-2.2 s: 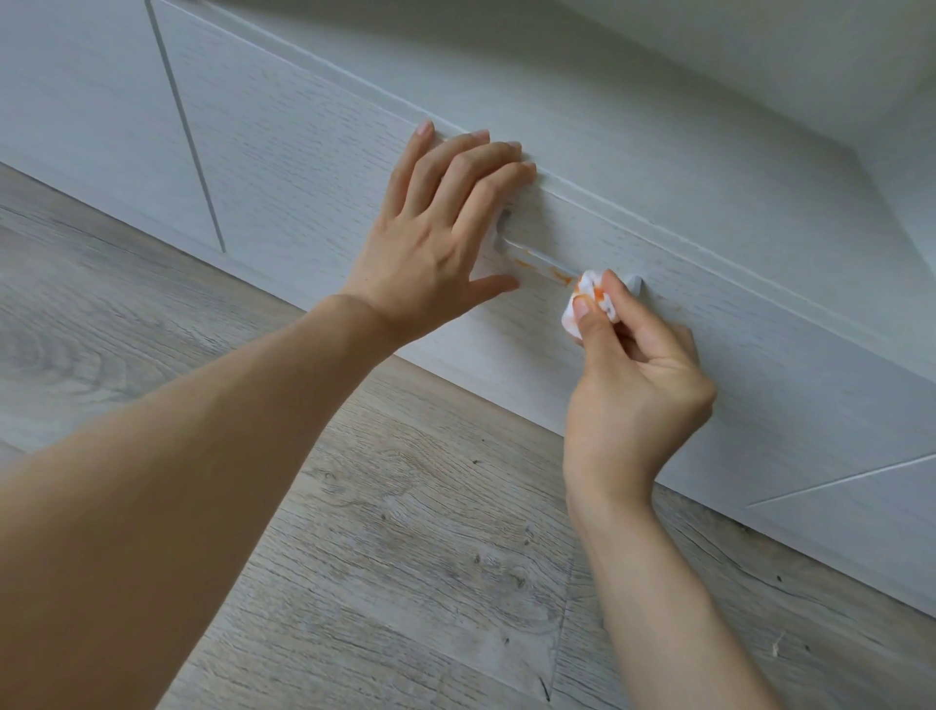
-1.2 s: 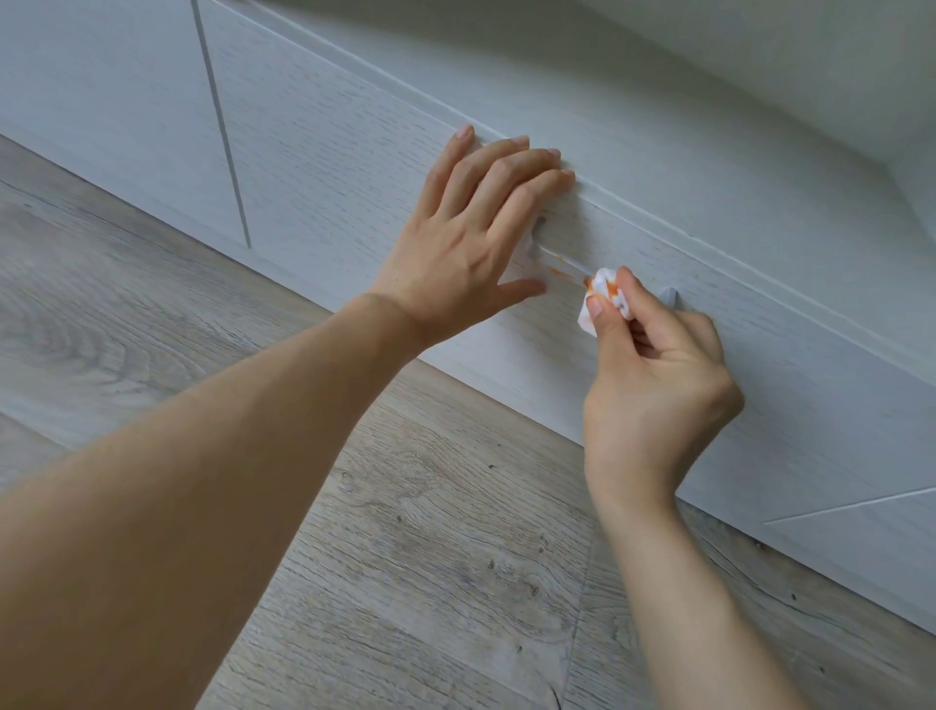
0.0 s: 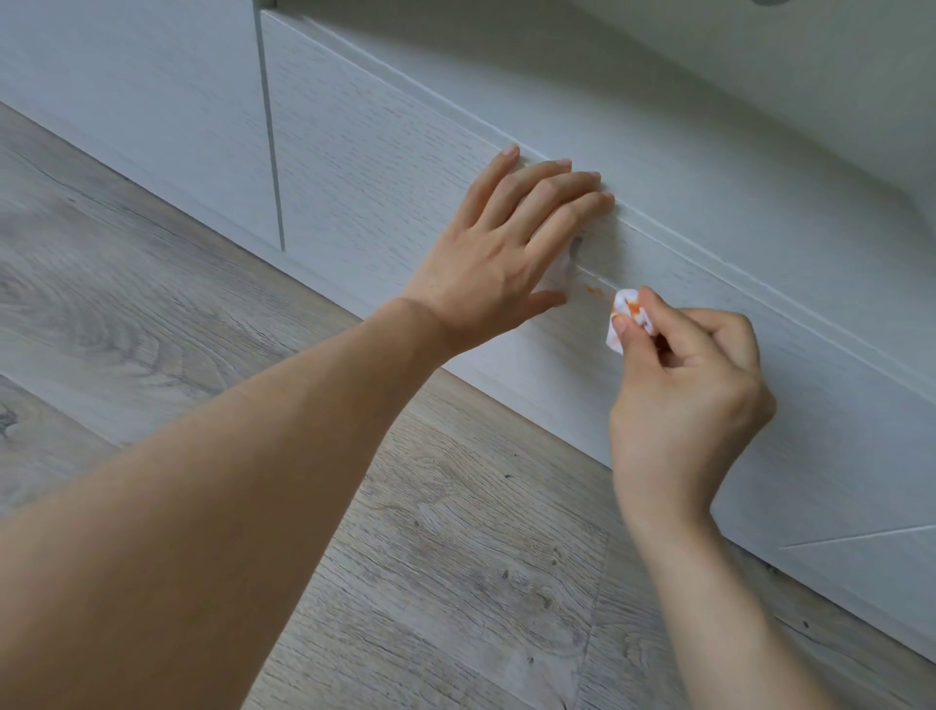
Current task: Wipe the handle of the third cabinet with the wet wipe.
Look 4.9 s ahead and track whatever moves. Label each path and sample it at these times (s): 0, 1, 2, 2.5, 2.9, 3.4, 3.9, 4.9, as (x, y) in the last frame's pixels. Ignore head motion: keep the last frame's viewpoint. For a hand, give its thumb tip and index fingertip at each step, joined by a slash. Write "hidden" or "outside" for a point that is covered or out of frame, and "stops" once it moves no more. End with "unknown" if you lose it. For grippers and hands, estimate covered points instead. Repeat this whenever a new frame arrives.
white wet wipe with orange stains: (629, 318) (627, 319) (576, 281) (597, 306) (557, 293) (744, 366) (688, 222) hidden
left hand: (560, 291)/(586, 184) (559, 292)/(587, 182) (525, 278)/(555, 156) (521, 277)/(554, 155) (523, 276)/(553, 155) (518, 283)/(548, 160) (490, 278)/(510, 146) unknown
right hand: (626, 321)/(642, 293) (631, 318)/(645, 293) (576, 279)/(594, 252) (588, 298)/(617, 262) (564, 283)/(572, 268) (744, 355)/(739, 351) (676, 218)/(674, 191) unknown

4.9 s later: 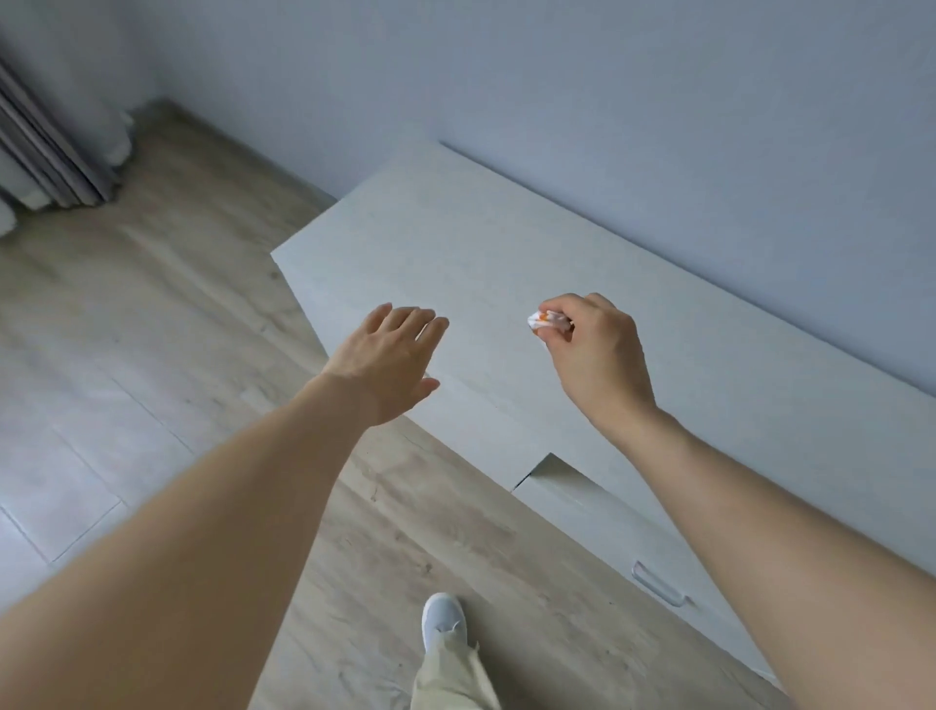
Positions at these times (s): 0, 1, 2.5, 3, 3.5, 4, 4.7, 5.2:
white wet wipe with orange stains: (548, 319) (392, 324) (417, 379) (402, 392) (393, 368) (394, 369) (390, 366) (387, 364)
left hand: (445, 370)/(449, 305) (326, 315)/(353, 275) (399, 361)/(372, 316) (409, 368)/(375, 315) stops
right hand: (544, 320)/(540, 311) (389, 320)/(394, 314) (419, 379)/(415, 373) (403, 389)/(403, 386) (393, 369)/(397, 365) (391, 368)/(398, 363) (387, 364)/(392, 365) (385, 363)/(389, 362)

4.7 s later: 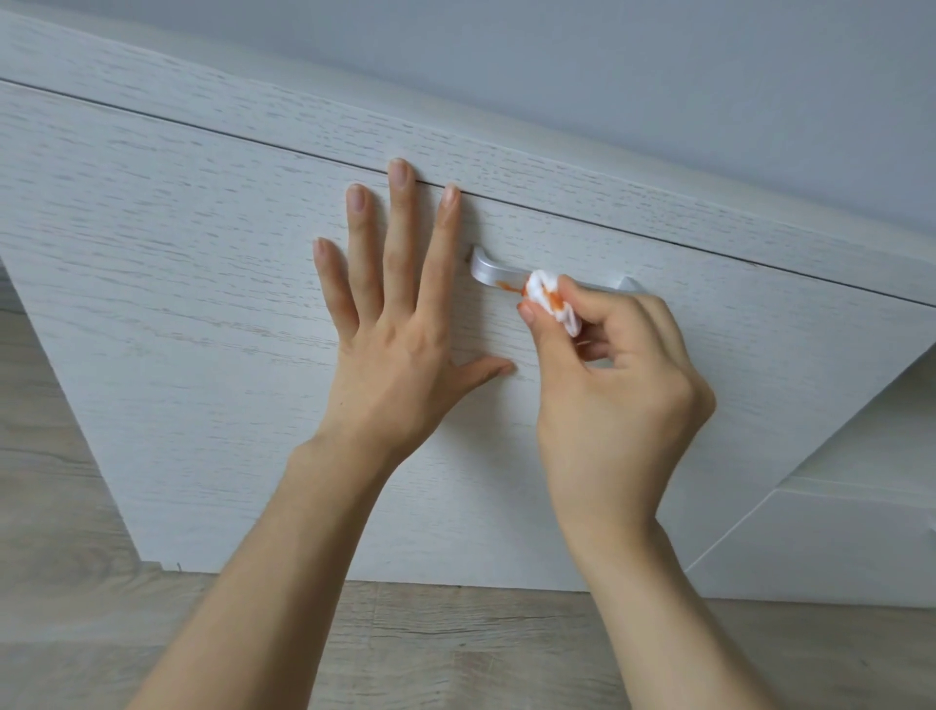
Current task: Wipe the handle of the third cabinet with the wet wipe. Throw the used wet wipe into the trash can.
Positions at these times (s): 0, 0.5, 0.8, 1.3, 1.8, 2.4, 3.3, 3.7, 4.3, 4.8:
white wet wipe with orange stains: (551, 300) (541, 298) (503, 287) (500, 286) (466, 305) (632, 311) (641, 312) (631, 244) outside hidden
left hand: (515, 350)/(431, 187) (513, 355)/(436, 189) (481, 353)/(377, 183) (468, 363)/(382, 185) (467, 350)/(380, 187) (460, 366)/(378, 188) (461, 374)/(394, 181) (456, 358)/(457, 155) unknown
right hand: (541, 298)/(555, 295) (538, 291)/(547, 286) (499, 293)/(511, 280) (501, 285)/(513, 268) (468, 300)/(480, 288) (640, 287)/(636, 295) (648, 296)/(630, 278) (633, 227)/(623, 212) outside unknown

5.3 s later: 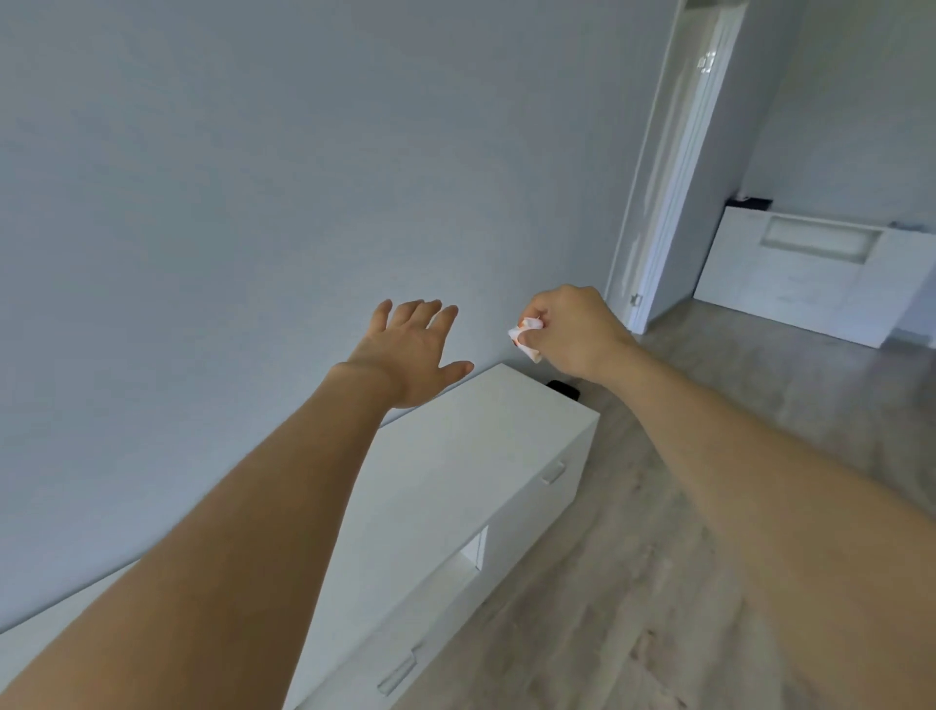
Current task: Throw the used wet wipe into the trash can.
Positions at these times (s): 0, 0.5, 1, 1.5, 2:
white wet wipe with orange stains: (526, 337) (671, 267) (724, 258) (643, 276) (588, 325)
left hand: (470, 356)/(454, 296) (629, 274)/(625, 239) (693, 258)/(687, 236) (617, 281)/(604, 268) (576, 328)/(561, 322)
right hand: (520, 329)/(526, 336) (668, 260)/(669, 266) (724, 255)/(726, 260) (642, 274)/(642, 277) (588, 323)/(588, 323)

